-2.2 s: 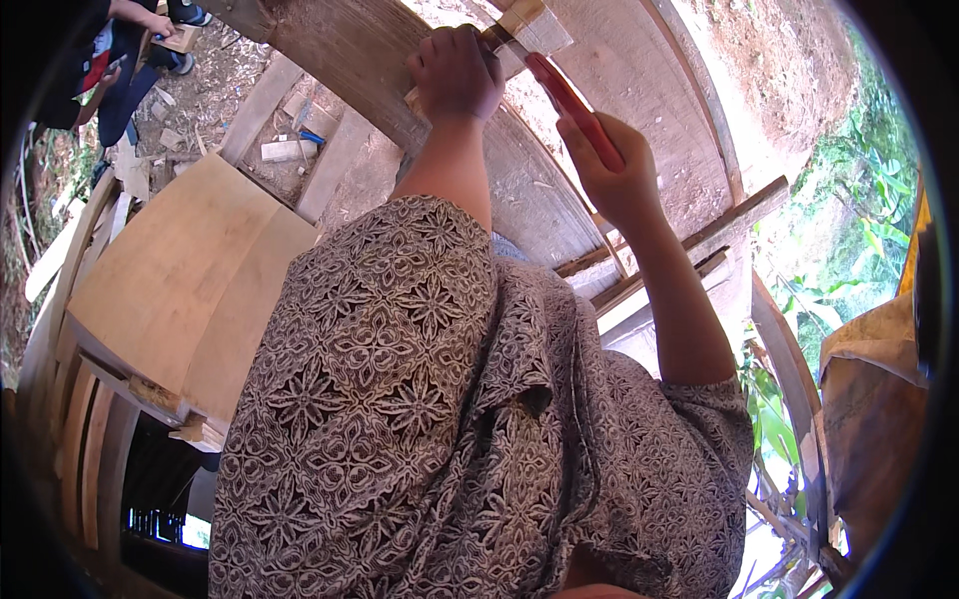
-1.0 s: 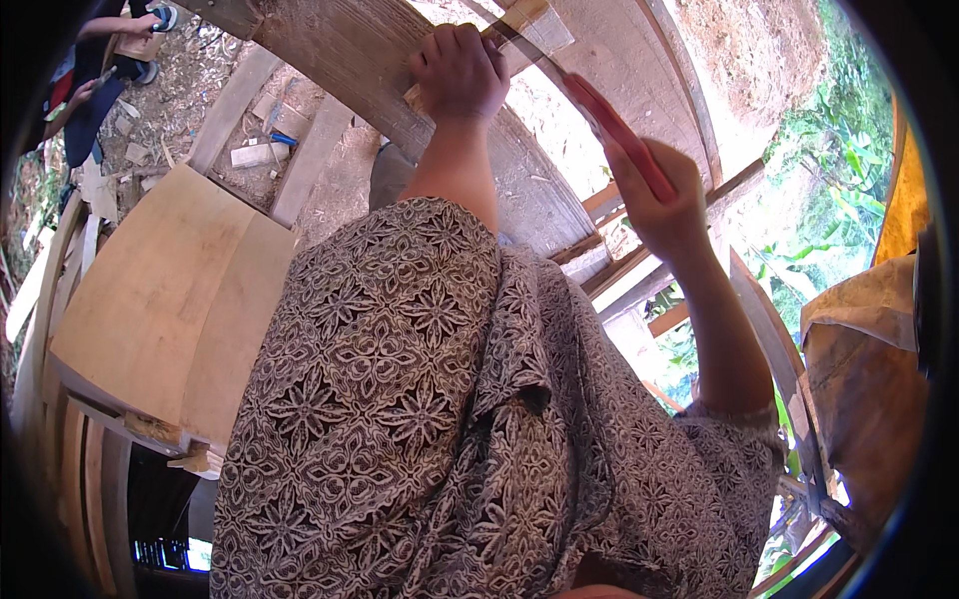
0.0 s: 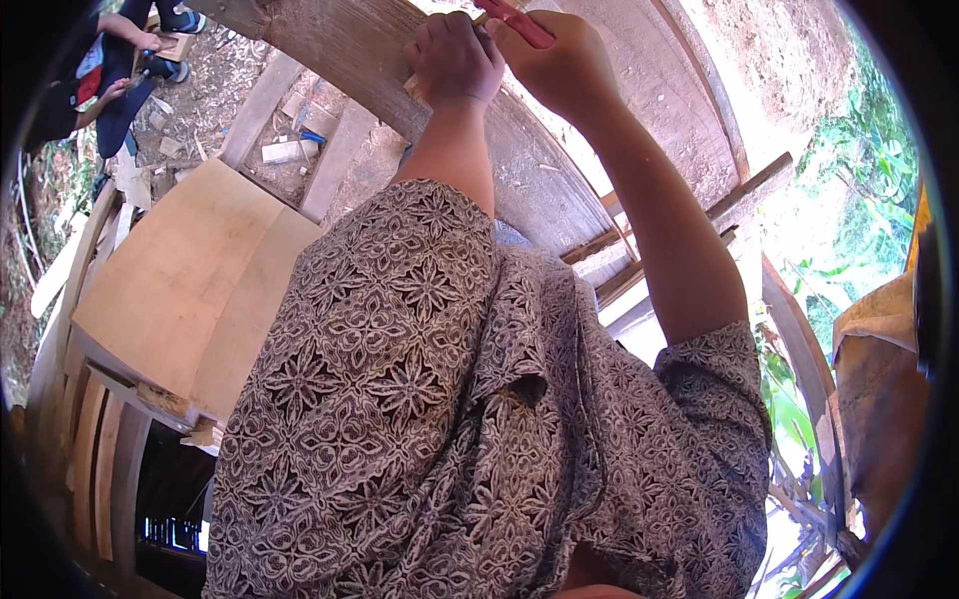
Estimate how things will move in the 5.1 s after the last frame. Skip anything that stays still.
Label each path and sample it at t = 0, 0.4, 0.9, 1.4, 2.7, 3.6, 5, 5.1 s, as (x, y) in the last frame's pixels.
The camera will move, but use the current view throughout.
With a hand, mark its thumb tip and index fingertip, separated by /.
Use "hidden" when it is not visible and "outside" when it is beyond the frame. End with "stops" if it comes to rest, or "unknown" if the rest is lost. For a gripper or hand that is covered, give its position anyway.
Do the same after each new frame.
red-handled hand saw: (489, 7) (568, 96) (581, 57) outside (463, 24) (593, 78) (593, 55) (606, 51)
small wedge-shaped wood block: (491, 33) (498, 23) (510, 32) (433, 86) (518, 48) (508, 21) (516, 29) (525, 28)
left hand: (478, 36)/(460, 32) (470, 28)/(448, 25) (486, 34)/(467, 34) (494, 39)/(476, 35) (504, 39)/(489, 36) (482, 19)/(461, 19) (494, 15)/(474, 15) (501, 15)/(482, 14)
right hand: (504, 28)/(525, 49) (618, 207)/(628, 232) (712, 204)/(698, 99) (460, 5)/outside (511, 38)/(502, 21) (681, 188)/(676, 134) (688, 132)/(676, 76) (714, 126)/(692, 63)

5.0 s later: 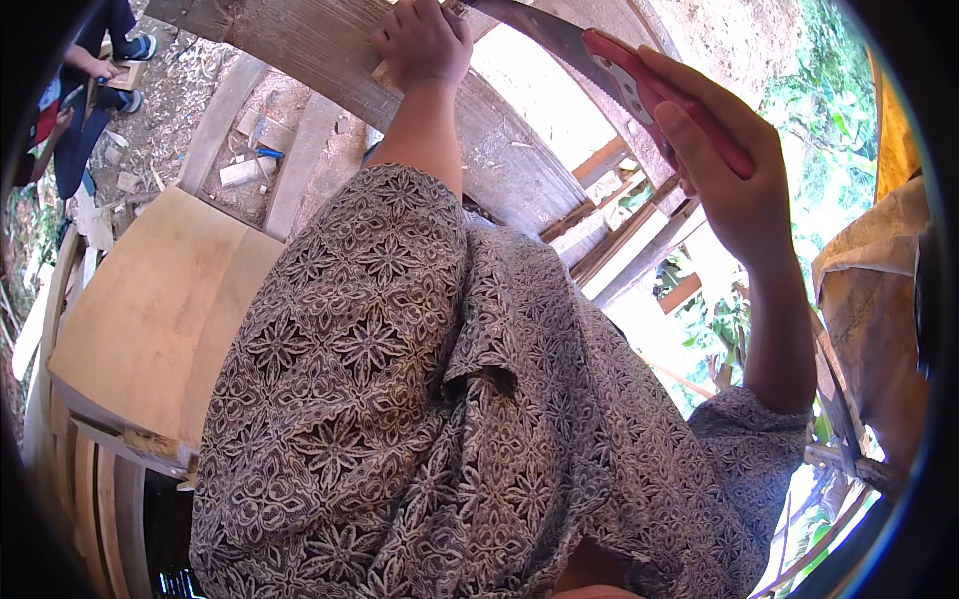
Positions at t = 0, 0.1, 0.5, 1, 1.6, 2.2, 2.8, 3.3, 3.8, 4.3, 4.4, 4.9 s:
red-handled hand saw: (557, 36) (572, 29) (488, 14) (465, 8) (539, 46) (520, 25) (567, 32) (549, 61) (653, 123) (645, 181) (656, 177) (676, 144)
small wedge-shaped wood block: (472, 21) (481, 19) (497, 35) (477, 32) (466, 20) (486, 31) (492, 18) (463, 3) outside (512, 14) (517, 17) (533, 37)
left hand: (450, 9)/(429, 10) (457, 8)/(437, 9) (479, 25)/(460, 23) (461, 25)/(445, 23) (442, 12)/(423, 9) (462, 26)/(448, 28) (469, 22)/(446, 13) (432, 6)/outside (450, 50)/(425, 14) (489, 76)/(497, 40) (495, 90)/(512, 64) (501, 130)/(516, 122)
right hand: (660, 106)/(643, 52) (688, 97)/(660, 37) outside (502, 37)/(493, 10) (628, 138)/(626, 85) (642, 50)/(615, 14) (659, 101)/(659, 44) (604, 167)/(604, 145) (663, 277)/(665, 248) (693, 315)/(689, 282) (705, 313)/(704, 279) (732, 292)/(754, 241)

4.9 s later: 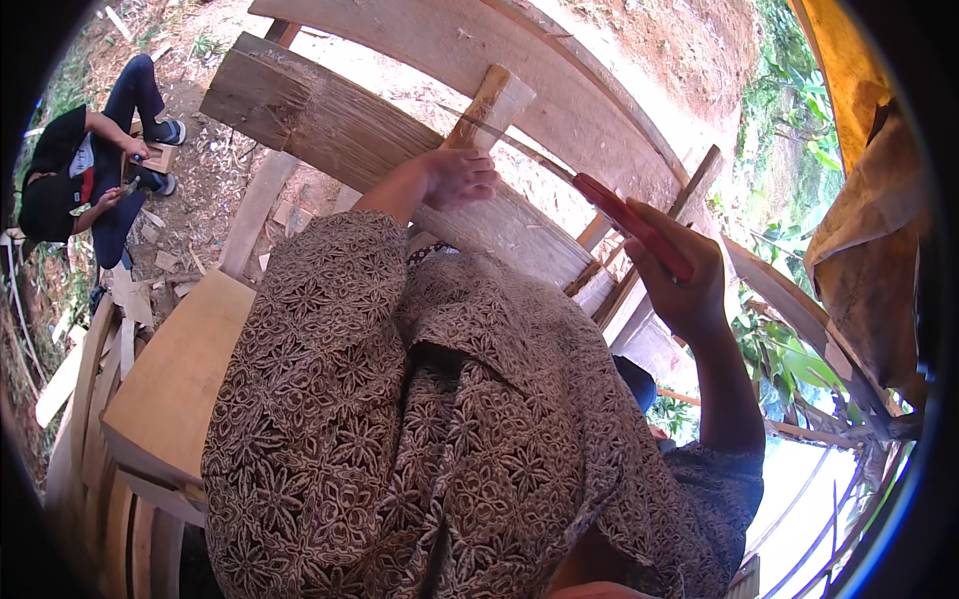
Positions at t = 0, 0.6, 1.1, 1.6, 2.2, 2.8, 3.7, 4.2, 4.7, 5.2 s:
red-handled hand saw: (548, 165) (497, 139) (439, 98) (449, 127) (542, 179) (440, 117) (549, 185) (564, 124) (564, 165) (509, 158)
small wedge-shaped wood block: (482, 120) (487, 126) (458, 132) (453, 130) (470, 126) (459, 141) (486, 131) (483, 148) (479, 129) (429, 112)
left hand: (475, 198)/(485, 189) (474, 211)/(490, 200) (458, 203)/(478, 190) (455, 196)/(473, 188) (459, 188)/(479, 186) (457, 200)/(478, 194) (473, 197)/(488, 196) (476, 209)/(490, 207) (466, 197)/(483, 193) (400, 130)/(387, 127)
right hand: (629, 247)/(632, 205) (539, 179)/(521, 151) (474, 122)/(462, 101) (486, 151)/(471, 128) (625, 247)/(613, 209) (473, 126)/(468, 105) (628, 262)/(615, 225) (644, 192)/(636, 159) (647, 222)/(642, 183) (569, 220)/(552, 165)

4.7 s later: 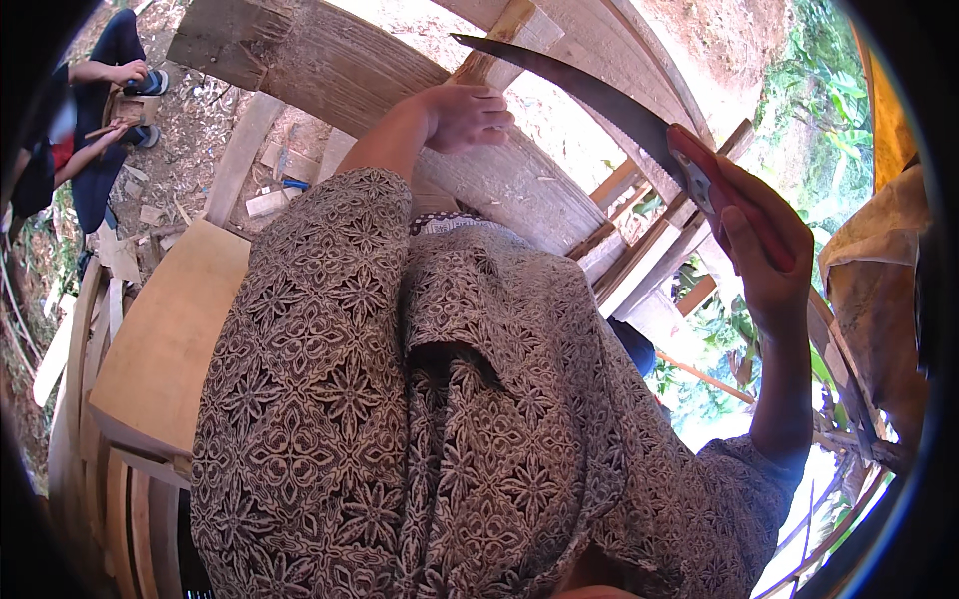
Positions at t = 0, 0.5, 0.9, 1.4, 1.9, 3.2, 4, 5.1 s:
red-handled hand saw: (622, 111) (550, 91) (547, 84) (419, 24) (569, 100) (465, 39) (443, 24) (467, 44)
small wedge-shaped wood block: (498, 60) (437, 38) (447, 37) (505, 12) (475, 44) (486, 58) (469, 55) (487, 59)
left hand: (478, 137)/(499, 135) (401, 58)/(385, 55) (416, 53)/(400, 52) (441, 66)/(415, 58) (442, 67)/(422, 66) (465, 62)/(443, 58) (454, 62)/(434, 53) (461, 62)/(445, 57)
right hand: (724, 205)/(721, 153) (627, 186)/(608, 108) (605, 140)/(578, 92) (416, 36)/(413, 23) (664, 191)/(642, 135) (461, 16)/(458, 14) (465, 28)/(451, 8) (528, 69)/(502, 41)

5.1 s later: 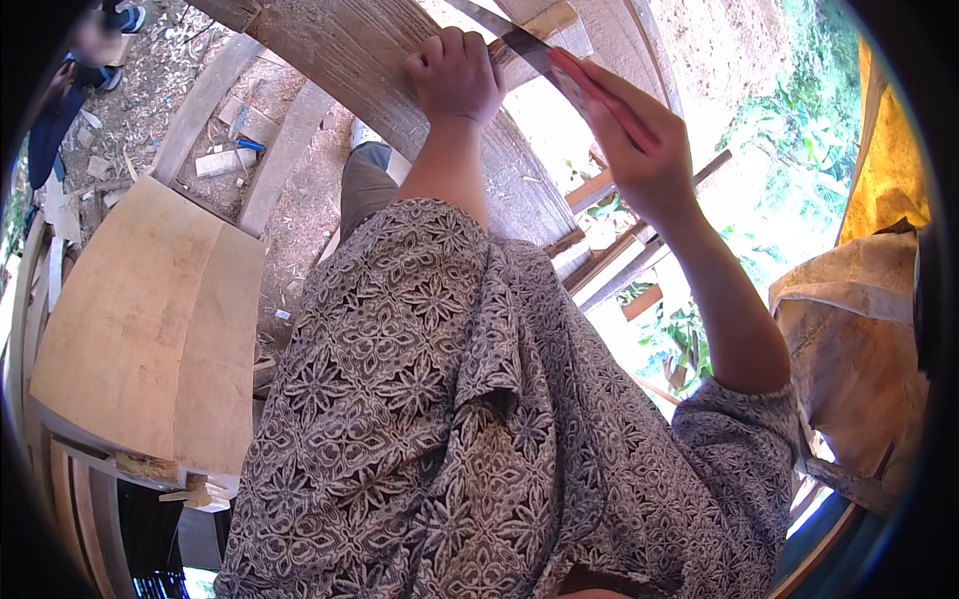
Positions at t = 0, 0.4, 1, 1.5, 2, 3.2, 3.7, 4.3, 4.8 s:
red-handled hand saw: (536, 54) (507, 36) (621, 124) (505, 24) (546, 72) (507, 36) (595, 104) (560, 92) (571, 95)
left hand: (485, 52)/(469, 42) (480, 55)/(462, 44) (484, 52)/(467, 45) (486, 55)/(468, 44) (469, 46)/(452, 36) (479, 53)/(466, 44) (480, 49)/(464, 42) (500, 61)/(484, 56) (476, 43)/(461, 36)
right hand: (594, 103)/(575, 65) (540, 84)/(536, 46) (696, 215)/(690, 165) (517, 14)/(504, 1) (595, 143)/(595, 105) (551, 67)/(548, 37) (661, 168)/(648, 130) (618, 126)/(596, 93) (616, 163)/(617, 135)

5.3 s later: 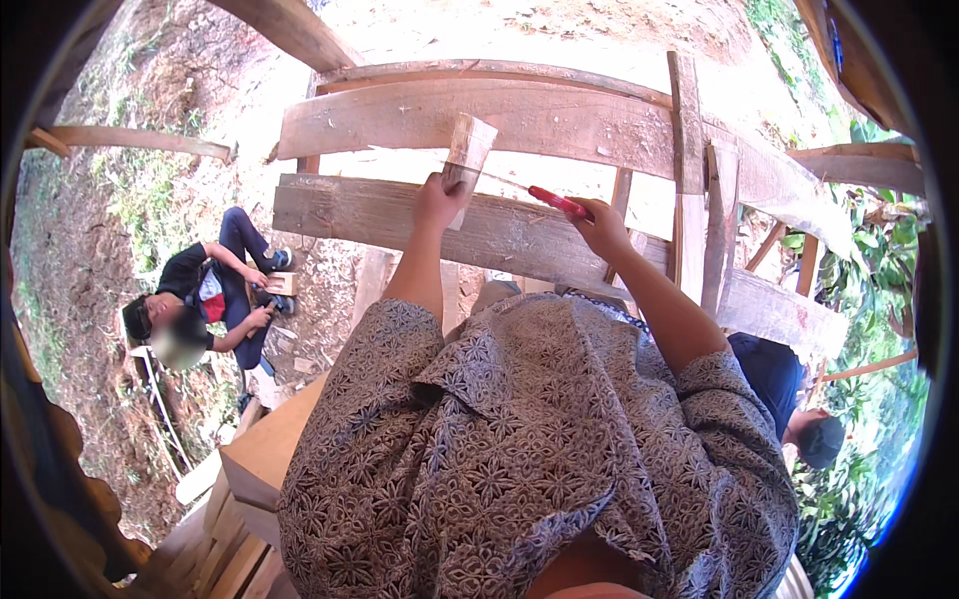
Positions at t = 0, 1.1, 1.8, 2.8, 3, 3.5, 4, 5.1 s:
red-handled hand saw: (512, 183) (582, 184) (570, 212) (573, 176) (569, 174) (560, 211) stops
small wedge-shaped wood block: (465, 165) (341, 170) (407, 201) (459, 204) (459, 204) (459, 204) hidden hidden
left hand: (459, 180)/(445, 180) (362, 196)/(361, 176) (405, 212)/(403, 201) (493, 398)/(485, 396) (497, 443)/(495, 444) (458, 365)/(459, 365) (438, 325)/(438, 329) (406, 338)/(405, 339)
right hand: (567, 216)/(569, 200) (619, 271)/(607, 260) (623, 276)/(601, 269) (592, 240)/(588, 243) (587, 240)/(587, 252) (482, 200)/(484, 195) (445, 221)/(412, 177) (451, 229)/(474, 198)

